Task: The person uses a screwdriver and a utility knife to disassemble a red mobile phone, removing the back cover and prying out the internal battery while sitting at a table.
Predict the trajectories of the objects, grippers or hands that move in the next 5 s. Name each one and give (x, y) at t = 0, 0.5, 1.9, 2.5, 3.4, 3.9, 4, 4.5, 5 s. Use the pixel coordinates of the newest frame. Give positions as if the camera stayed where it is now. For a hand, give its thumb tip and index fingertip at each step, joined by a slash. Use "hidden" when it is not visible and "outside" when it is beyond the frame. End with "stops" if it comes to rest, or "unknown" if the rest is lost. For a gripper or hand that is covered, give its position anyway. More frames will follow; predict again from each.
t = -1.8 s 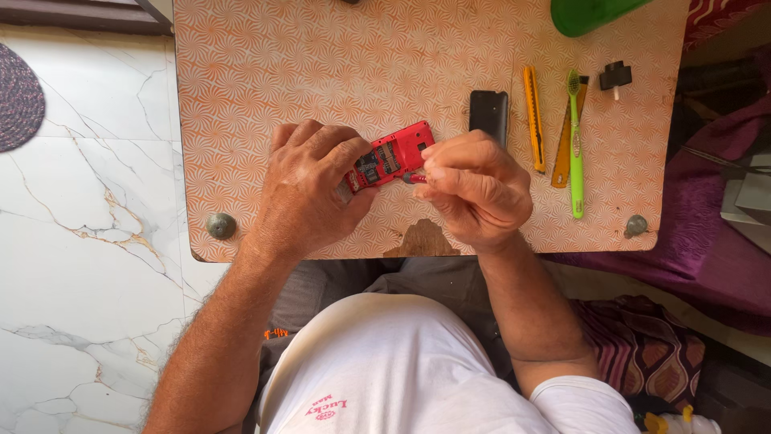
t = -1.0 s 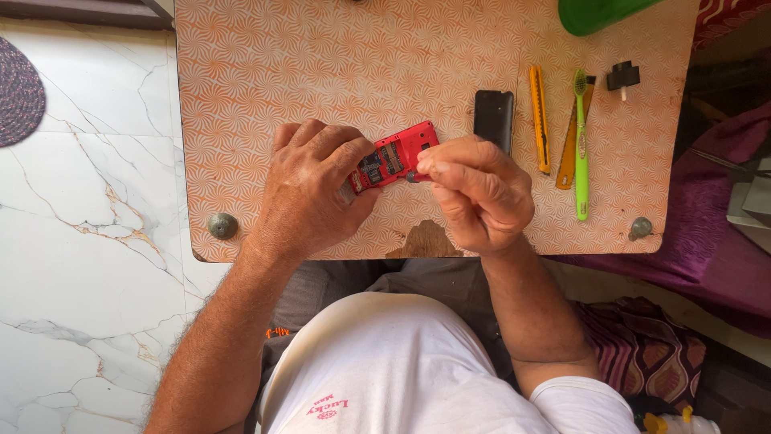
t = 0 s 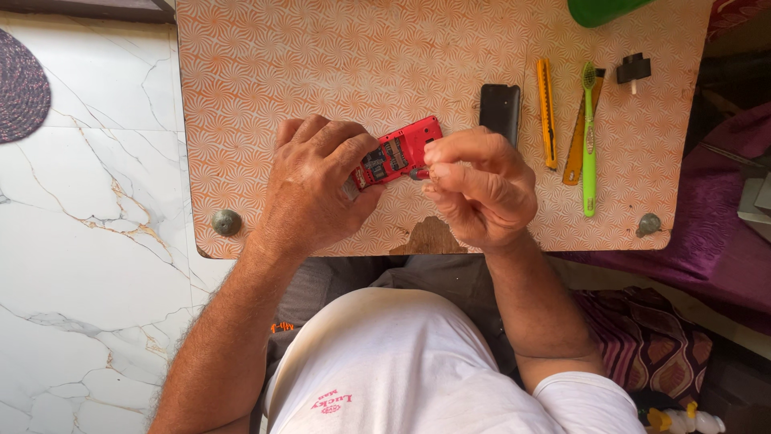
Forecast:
red precision screwdriver: (425, 172) (425, 171) (439, 166) (431, 168) (429, 173) (429, 172) (424, 174) (434, 169) (479, 152)
right hand: (427, 192)/(439, 176) (433, 180)/(436, 168) (449, 162)/(457, 147) (441, 162)/(446, 149) (436, 177)/(442, 166) (438, 175)/(446, 162) (422, 194)/(441, 174) (443, 166)/(455, 156) (494, 152)/(520, 133)

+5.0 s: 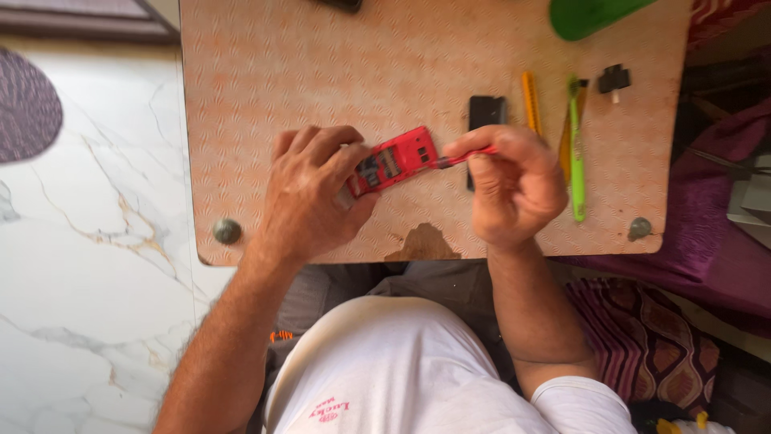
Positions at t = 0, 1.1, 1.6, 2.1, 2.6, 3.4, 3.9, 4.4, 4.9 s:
red mobile phone: (388, 165) (399, 162) (375, 164) (380, 181) (371, 186) stops
red precision screwdriver: (464, 157) (549, 145) (536, 151) (462, 152) (451, 151) (447, 159) (454, 148) stops
left hand: (371, 197)/(369, 153) (401, 188)/(399, 133) (350, 209)/(398, 173) (382, 210)/(385, 160) (373, 211)/(380, 166) stops
right hand: (479, 156)/(501, 137) (564, 146)/(602, 132) (551, 145)/(584, 130) (452, 155)/(485, 141) (443, 158)/(480, 143) (445, 160)/(470, 143) (462, 150)/(500, 136) (467, 144)/(503, 131) (458, 149)/(488, 135)

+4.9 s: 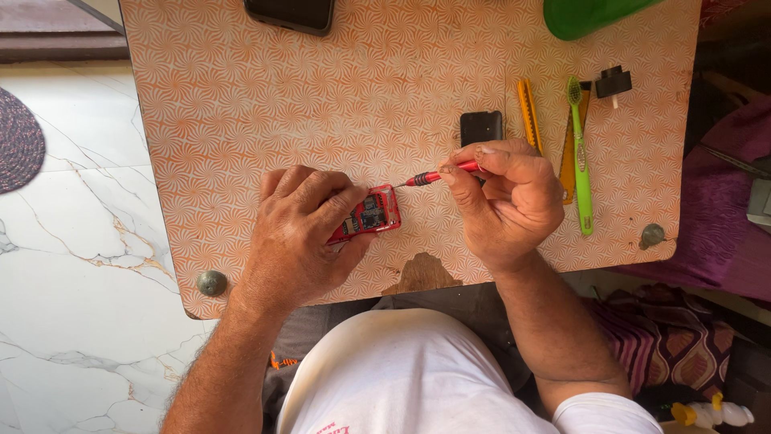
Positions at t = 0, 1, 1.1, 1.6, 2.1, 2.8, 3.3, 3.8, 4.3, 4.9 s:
red precision screwdriver: (447, 172) (444, 174) (441, 180) (433, 191) (436, 192) (429, 191) stops
right hand: (451, 172)/(483, 159) (450, 173)/(483, 160) (441, 180)/(470, 165) (435, 202)/(449, 195) (437, 211)/(454, 192) (432, 201)/(443, 191) (425, 217)/(442, 199) (429, 206)/(444, 194) (423, 225)/(438, 204) (425, 198)/(445, 188)

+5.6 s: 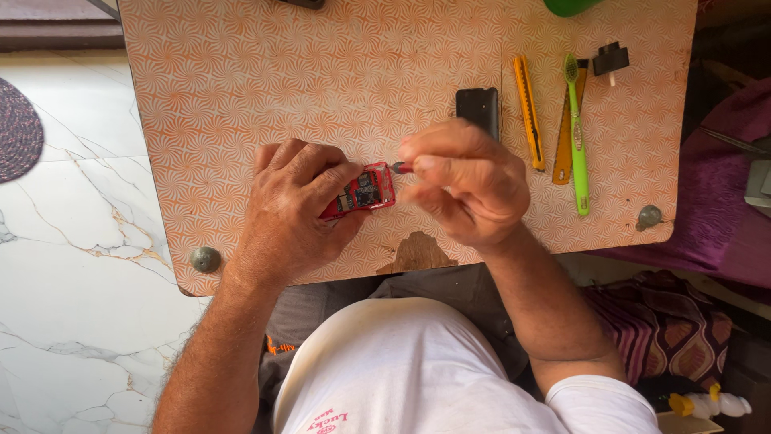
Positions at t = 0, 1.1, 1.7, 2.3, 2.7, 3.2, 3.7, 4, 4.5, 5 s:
right hand: (408, 198)/(422, 172) (412, 188)/(439, 169) (415, 183)/(440, 167) (428, 163)/(437, 157) (419, 192)/(434, 175) (431, 176)/(432, 156) (416, 196)/(432, 169) (419, 198)/(433, 171) (417, 179)/(428, 163) (413, 188)/(424, 167)

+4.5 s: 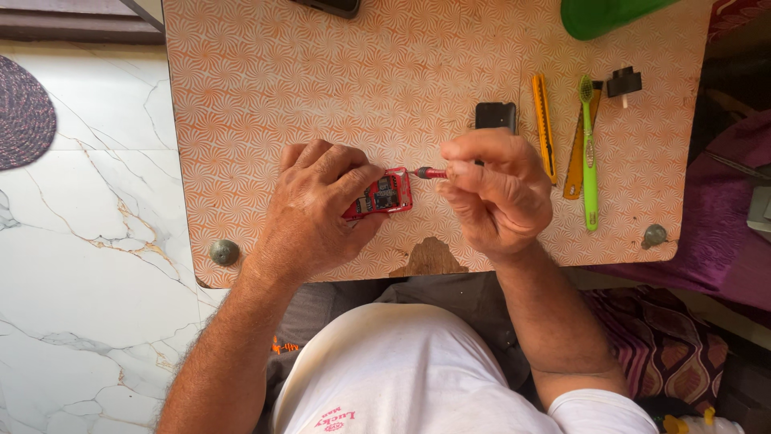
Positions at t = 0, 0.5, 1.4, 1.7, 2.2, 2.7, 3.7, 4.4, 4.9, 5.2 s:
red precision screwdriver: (438, 174) (439, 176) (439, 172) (438, 172) (443, 169) (441, 171) (443, 168) (447, 168) (454, 161) (453, 161)
right hand: (441, 185)/(453, 169) (437, 193)/(451, 173) (440, 186)/(455, 170) (442, 183)/(454, 164) (452, 174)/(461, 157) (443, 177)/(455, 161) (442, 177)/(457, 160) (439, 178)/(460, 156) (460, 167)/(480, 138) (459, 169)/(480, 139)

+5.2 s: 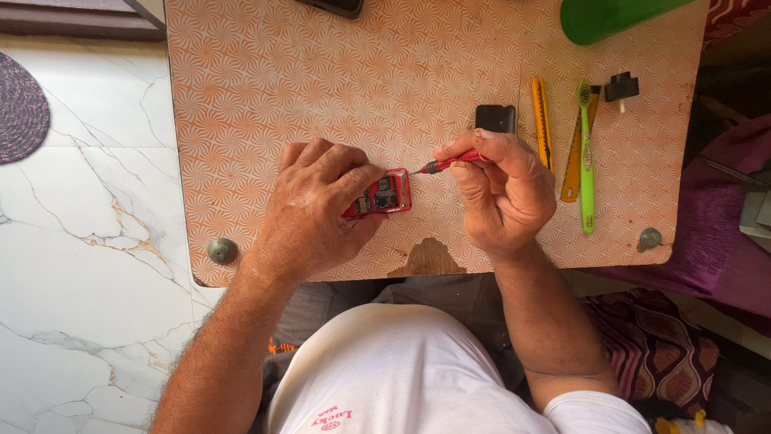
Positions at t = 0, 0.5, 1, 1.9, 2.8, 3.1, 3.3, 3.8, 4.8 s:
red precision screwdriver: (453, 160) (452, 161) (478, 159) (564, 157) (467, 203) (464, 199) (462, 197) (460, 202) (421, 218)
left hand: (378, 221)/(379, 173) (379, 220)/(381, 172) (379, 222)/(380, 175) (500, 176)/(493, 165) (375, 223)/(388, 178) (371, 220)/(383, 174) (370, 220)/(382, 172) (370, 220)/(381, 177) (364, 222)/(372, 180)
right hand: (459, 168)/(480, 138) (456, 168)/(475, 140) (484, 164)/(510, 139) (564, 161)/(597, 139) (456, 204)/(494, 197) (456, 200)/(499, 192) (454, 199)/(496, 191) (452, 199)/(490, 192) (418, 220)/(446, 211)

